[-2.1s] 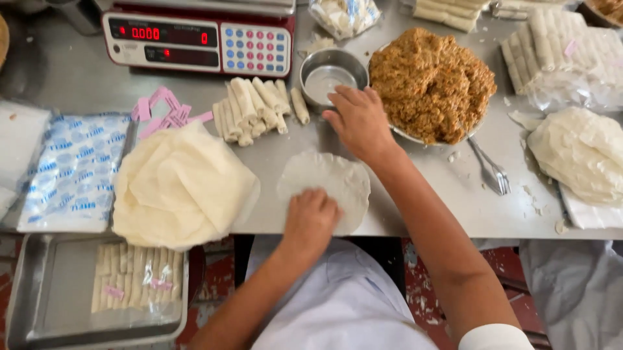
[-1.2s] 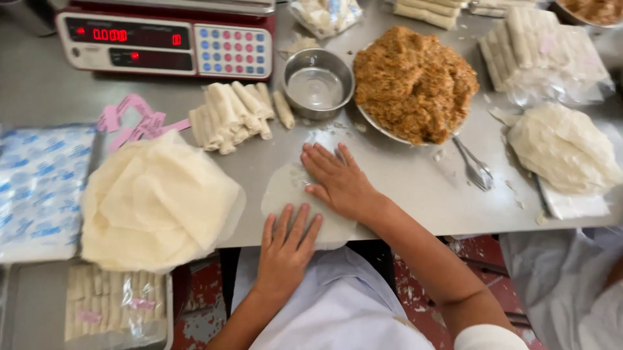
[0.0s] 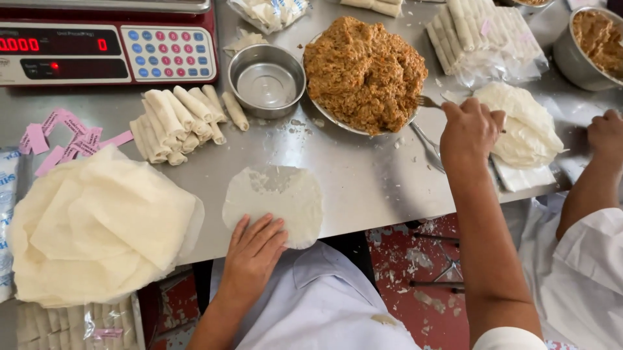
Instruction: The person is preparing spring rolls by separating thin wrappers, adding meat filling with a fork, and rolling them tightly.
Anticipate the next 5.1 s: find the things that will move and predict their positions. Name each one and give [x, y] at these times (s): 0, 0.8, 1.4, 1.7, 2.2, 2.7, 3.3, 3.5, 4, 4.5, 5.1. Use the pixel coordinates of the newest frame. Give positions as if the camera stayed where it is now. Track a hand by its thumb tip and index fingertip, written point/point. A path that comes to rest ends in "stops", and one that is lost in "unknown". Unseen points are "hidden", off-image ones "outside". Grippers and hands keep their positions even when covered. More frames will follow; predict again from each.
thin round spring roll wrapper: [274, 204] [274, 204] [274, 204] [274, 204] [274, 204] [275, 208] [283, 192] [269, 187] [282, 193] [270, 191] [274, 190]
metal fork: [440, 106] [314, 214] [327, 211] [314, 214] [389, 113] [305, 212] [418, 129] [403, 133] stops
dollop of meat filling: hidden [273, 225] [278, 225] [275, 229] [278, 229] [277, 230] [279, 208] hidden hidden hidden hidden
left hand: [285, 243]/[285, 236] [285, 244]/[280, 247] [280, 247]/[284, 247] [282, 249]/[286, 248] [286, 244]/[287, 249] [281, 245]/[286, 248] [271, 194]/[271, 191] [279, 206]/[276, 183] [275, 210]/[277, 202] [283, 217]/[285, 210] [271, 213]/[274, 206]
right hand: [450, 117]/[442, 107] [328, 212]/[318, 217] [351, 206]/[338, 209] [335, 205]/[321, 212] [408, 123]/[394, 116] [333, 205]/[304, 209] [377, 118]/[374, 112] [286, 220]/[284, 196] [311, 199]/[309, 196] [289, 206]/[291, 205] [283, 214]/[281, 208]

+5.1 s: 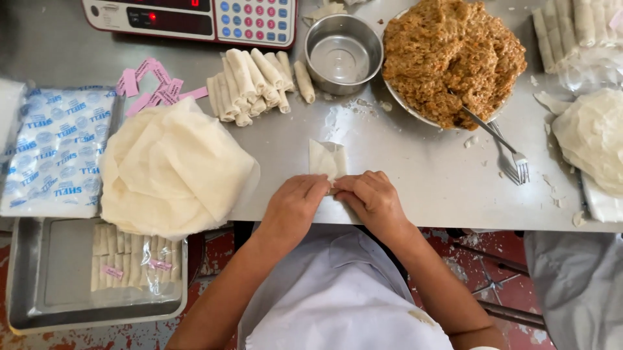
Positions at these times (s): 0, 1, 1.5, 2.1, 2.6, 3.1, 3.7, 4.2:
thin round spring roll wrapper: [328, 167] [330, 161] [334, 156] [330, 143] [317, 139] [303, 134] [297, 61] [305, 79]
left hand: [325, 188]/[329, 182] [318, 167]/[320, 171] [315, 165]/[320, 156] [315, 139]/[319, 140] [332, 164]/[342, 133] [298, 136]/[298, 120] [279, 158]/[280, 146] [184, 145]/[154, 137]
right hand: [337, 192]/[336, 186] [338, 168]/[338, 161] [339, 165]/[338, 148] [342, 139]/[339, 141] [345, 159]/[347, 159] [306, 175]/[318, 131] [302, 82]/[301, 57] [255, 137]/[247, 118]

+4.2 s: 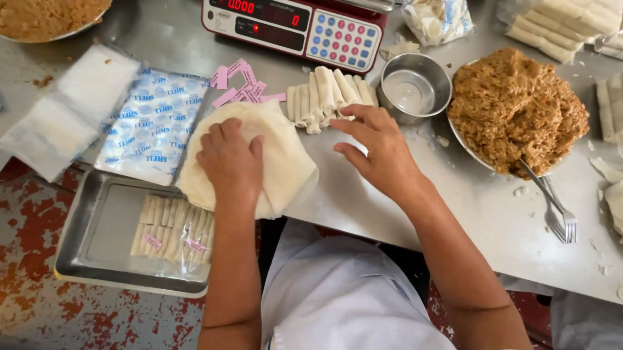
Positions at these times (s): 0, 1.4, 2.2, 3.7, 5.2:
metal fork: [540, 184] [540, 184] [540, 184] [557, 153] [551, 163]
left hand: [259, 140]/[238, 127] [372, 215]/[377, 210] [382, 228]/[388, 214] [383, 230]/[389, 206] [383, 187]/[379, 183]
right hand: [333, 144]/[331, 126] [420, 215]/[416, 180] [394, 192]/[402, 158] [570, 160]/[568, 157] [408, 200]/[410, 188]

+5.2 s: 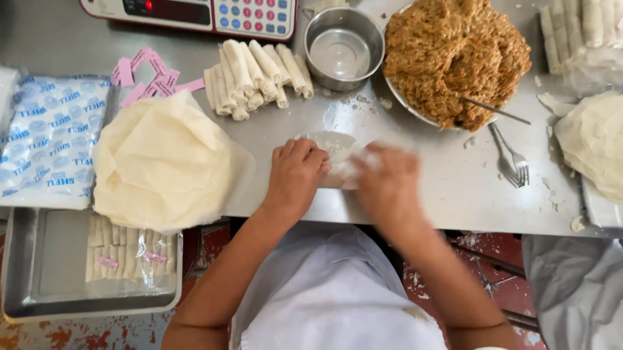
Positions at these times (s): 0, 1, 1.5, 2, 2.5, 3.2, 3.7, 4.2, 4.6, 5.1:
thin round spring roll wrapper: [334, 163] [329, 162] [315, 162] [321, 160] [330, 157] [329, 156] [331, 149] [331, 140] [331, 133] [322, 127]
left hand: [327, 165]/[322, 161] [330, 178]/[334, 176] [301, 193]/[304, 172] [311, 174]/[312, 168] [324, 164]/[324, 165] [321, 162]/[323, 161] [315, 143]/[321, 148] [316, 142]/[323, 135] [316, 125]/[321, 126] [328, 132]/[343, 108]
right hand: [353, 174]/[353, 161] [369, 177]/[375, 180] [335, 185]/[327, 179] [335, 187]/[327, 181] [338, 171]/[339, 168] [334, 162]/[333, 154] [341, 146]/[340, 141] [340, 146]/[340, 133] [343, 128]/[343, 126] [342, 131]/[347, 133]

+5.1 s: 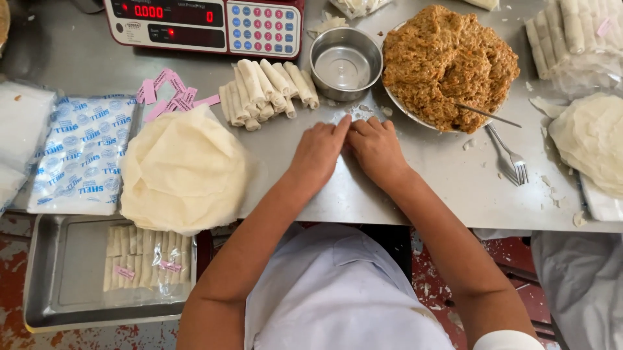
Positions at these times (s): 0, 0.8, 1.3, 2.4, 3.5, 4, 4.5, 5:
thin round spring roll wrapper: [330, 135] [317, 124] [287, 72] hidden hidden hidden hidden hidden
thin round spring roll wrapper: hidden hidden [186, 168] [335, 189] [337, 176] [342, 174] [336, 178] [342, 176]
left hand: [335, 140]/[348, 118] [315, 135]/[315, 119] [220, 157]/[195, 144] [333, 185]/[319, 158] [335, 176]/[329, 149] [358, 220]/[358, 198] [350, 216]/[351, 204] [348, 204]/[354, 187]
right hand: [348, 139]/[352, 141] [318, 133]/[316, 102] [295, 93]/[287, 74] [345, 146]/[346, 145] [342, 168]/[339, 146] [334, 86]/[347, 87] [335, 172]/[331, 143] [472, 114]/[475, 120]

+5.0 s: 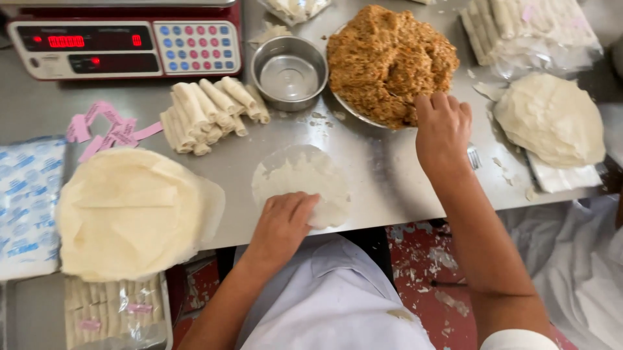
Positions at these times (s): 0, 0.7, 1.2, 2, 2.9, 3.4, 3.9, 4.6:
thin round spring roll wrapper: [302, 185] [302, 185] [302, 185] [302, 187] [301, 190] [307, 175] [293, 180] [290, 175]
metal fork: [430, 105] [432, 98] [329, 203] [420, 89] [378, 154] [422, 105] stops
dollop of meat filling: hidden [392, 90] [301, 210] [301, 205] [301, 205] [298, 189] hidden hidden
left hand: [313, 216]/[315, 198] [304, 222]/[304, 205] [313, 228]/[302, 180] [297, 211]/[298, 211] [305, 226]/[305, 223] [287, 174]/[287, 168] [300, 208]/[306, 186] [298, 192]/[303, 184]
right hand: [420, 108]/[423, 114] [441, 102]/[437, 99] [350, 196]/[337, 199] [439, 106]/[421, 88] [411, 154]/[391, 153] [352, 148]/[348, 135] [315, 203]/[313, 193] [315, 183]/[317, 181]

